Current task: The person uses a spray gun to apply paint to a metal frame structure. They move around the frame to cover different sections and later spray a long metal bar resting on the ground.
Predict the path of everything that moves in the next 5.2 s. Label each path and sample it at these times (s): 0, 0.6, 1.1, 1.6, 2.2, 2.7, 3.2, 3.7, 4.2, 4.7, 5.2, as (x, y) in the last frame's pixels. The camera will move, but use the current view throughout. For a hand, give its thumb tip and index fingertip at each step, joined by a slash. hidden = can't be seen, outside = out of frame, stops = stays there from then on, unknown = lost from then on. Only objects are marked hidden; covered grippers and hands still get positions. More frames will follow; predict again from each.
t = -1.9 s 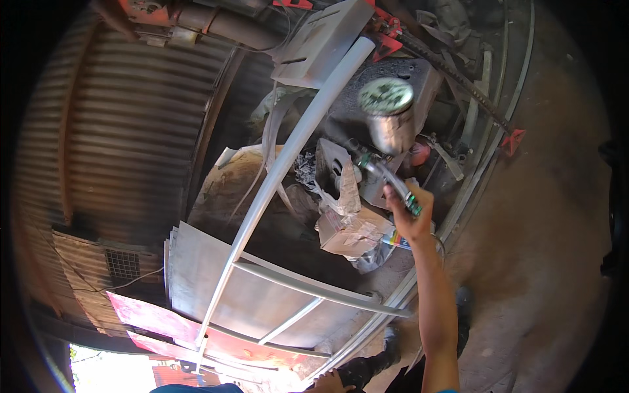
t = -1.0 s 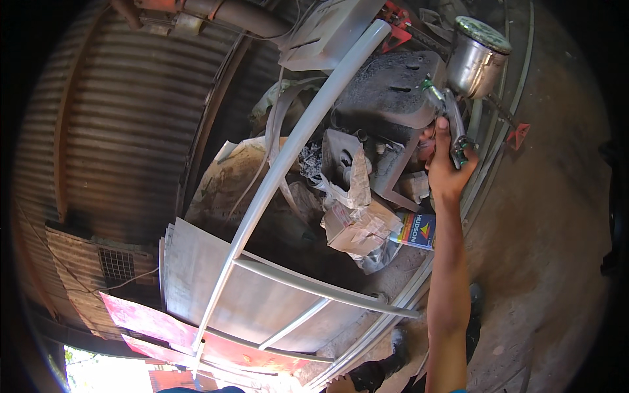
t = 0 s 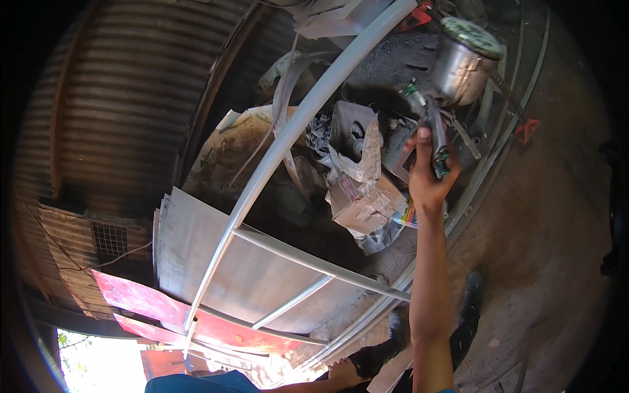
metal spray gun with paint cup: (447, 96) (341, 169) (409, 118) (362, 176) (322, 214) (324, 222) (276, 254) (324, 239) (288, 253) (316, 227) (321, 225)
air hose: (436, 264) (426, 269) (421, 261) (398, 291) (369, 324) (352, 332) (343, 331) (338, 337) (358, 332) (363, 324) (371, 319)
left hand: (366, 380)/(344, 364) (370, 381)/(345, 363) (369, 379)/(344, 361) (364, 370)/(338, 351) (348, 372)/(330, 356) (342, 381)/(327, 365) (342, 383)/(327, 367) (340, 384)/(326, 366) (341, 383)/(328, 364) (349, 376)/(335, 358) (364, 364)/(349, 346)
right hand: (421, 133)/(417, 128) (338, 214)/(340, 216) (386, 159)/(385, 158) (347, 217)/(349, 219) (308, 247)/(312, 248) (308, 252)/(310, 254) (272, 281)/(276, 278) (302, 260)/(306, 254) (287, 283)/(288, 281) (304, 256)/(307, 257) (313, 246)/(316, 250)

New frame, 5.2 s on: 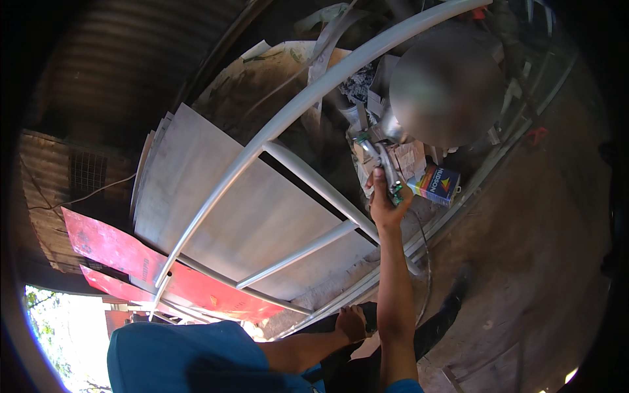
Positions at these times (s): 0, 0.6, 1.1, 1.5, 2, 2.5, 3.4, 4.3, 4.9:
metal spray gun with paint cup: (385, 147) (380, 140) (421, 135) (375, 138) (471, 102) (436, 111) (512, 105) (507, 86) (516, 79)
air hose: (429, 260) (441, 236) (450, 231) (452, 220) (467, 217) (474, 213) hidden hidden hidden
left hand: (371, 332)/(355, 311) (376, 341)/(360, 317) (380, 342)/(363, 316) (384, 337)/(366, 316) (385, 337)/(368, 315) (387, 334)/(369, 310) (390, 319)/(371, 296) (390, 307)/(372, 285) (390, 307)/(372, 286)
right hand: (373, 169)/(370, 177) (370, 176)/(370, 178) (411, 151)/(405, 156) (371, 182)/(371, 177) (451, 124)/(441, 124) (425, 145)/(422, 149) (493, 118)/(482, 114) (493, 103)/(485, 106) (501, 90)/(494, 94)

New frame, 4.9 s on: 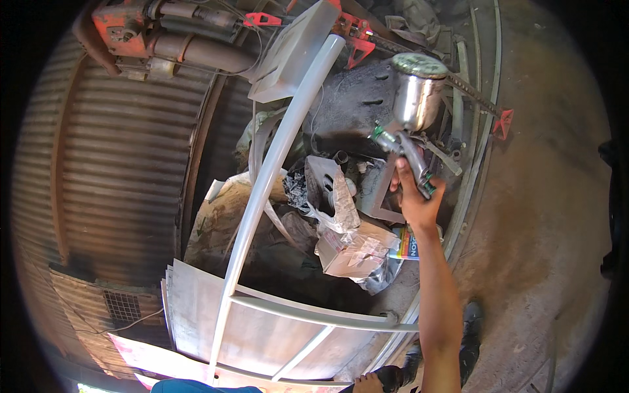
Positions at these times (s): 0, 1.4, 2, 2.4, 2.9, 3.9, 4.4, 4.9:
metal spray gun with paint cup: (411, 128) (307, 264) (328, 294) (283, 333) (292, 389) (203, 384) (199, 194) outside
air hose: hidden (390, 320) (372, 360) (349, 351) outside outside outside (265, 385)
left hand: (388, 380)/(370, 365) outside outside/(363, 392) outside (294, 379)/(298, 371) outside/(95, 304) (57, 349)/(45, 275) (43, 256)/(50, 255)
right hand: (395, 163)/(392, 169) (313, 299)/(315, 296) (312, 319)/(312, 315) (295, 358)/(297, 356) outside outside (245, 317)/(269, 306) (215, 26)/(237, 9)

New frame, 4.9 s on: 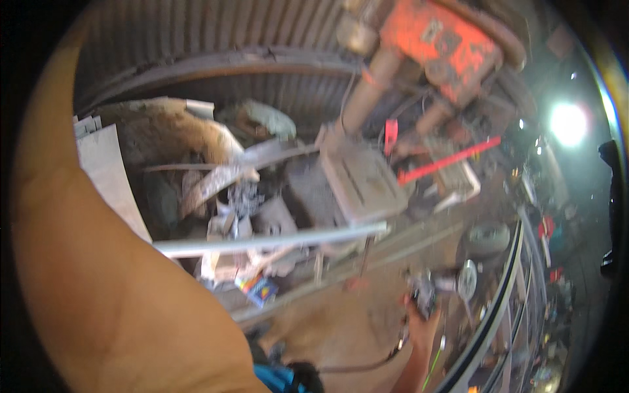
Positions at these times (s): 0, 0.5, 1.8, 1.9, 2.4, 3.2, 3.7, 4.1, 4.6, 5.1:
metal spray gun with paint cup: (440, 286) (439, 249) (436, 244) (430, 245) (392, 244) (375, 243) (355, 248) (399, 257) (331, 255) (339, 256)
air hose: (359, 368) (374, 336) (386, 320) (384, 324) (364, 334) (344, 344) (322, 351) (333, 347) (312, 354) (311, 357)
left hand: (313, 372)/(49, 171) (413, 240)/(338, 104) (366, 342)/(366, 325) (362, 341)/(363, 330) (343, 347)/(343, 338) (329, 355)/(332, 348) (310, 362)/(314, 356) (316, 359)/(318, 355) (302, 365)/(304, 359) (298, 366)/(302, 361)
right hand: (409, 296)/(412, 295) (415, 258)/(413, 261) (415, 249)/(413, 254) (408, 250)/(407, 256) (371, 258)/(370, 262) (350, 257)/(353, 267) (328, 260)/(331, 269) (369, 264)/(371, 266) (304, 270)/(306, 276) (309, 268)/(314, 274)

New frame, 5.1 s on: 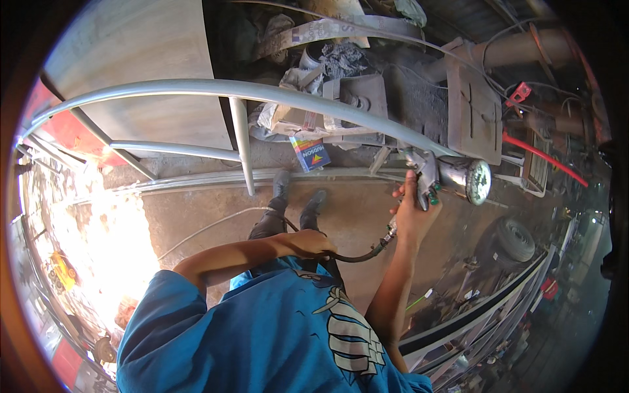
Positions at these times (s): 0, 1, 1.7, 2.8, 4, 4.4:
metal spray gun with paint cup: (442, 177) (378, 134) (395, 149) (428, 173) (451, 184) (475, 205)
air hose: (352, 259) (329, 247) (332, 253) (338, 261) (378, 258) (385, 256)
left hand: (327, 259)/(332, 255) (314, 249)/(320, 242) (318, 254)/(326, 247) (320, 258)/(328, 253) (344, 258)/(347, 250) (353, 257)/(357, 250)
right hand: (409, 171)/(406, 179) (343, 142)/(340, 148) (358, 153)/(356, 164) (386, 170)/(384, 177) (428, 185)/(420, 190) (454, 194)/(448, 200)

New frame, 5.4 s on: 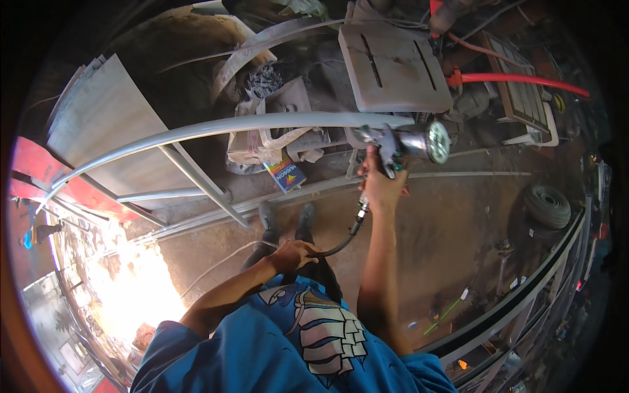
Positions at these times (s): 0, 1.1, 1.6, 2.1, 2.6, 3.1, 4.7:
metal spray gun with paint cup: (403, 144) (251, 153) (157, 243) (145, 190) (270, 133) (179, 133) (163, 146)
air hose: (332, 252) (259, 252) (200, 299) (183, 266) (193, 254) (172, 253) (144, 239)
left hand: (317, 262)/(320, 253) (267, 261)/(269, 253) (199, 286)/(197, 266) (204, 268)/(208, 262) (173, 285)/(172, 282) (155, 287)/(155, 286) (134, 248)/(133, 245)
right hand: (368, 146)/(367, 155) (234, 170)/(237, 160) (155, 255)/(155, 245) (138, 206)/(142, 188) (242, 143)/(248, 138) (167, 150)/(171, 159) (159, 155)/(166, 162)

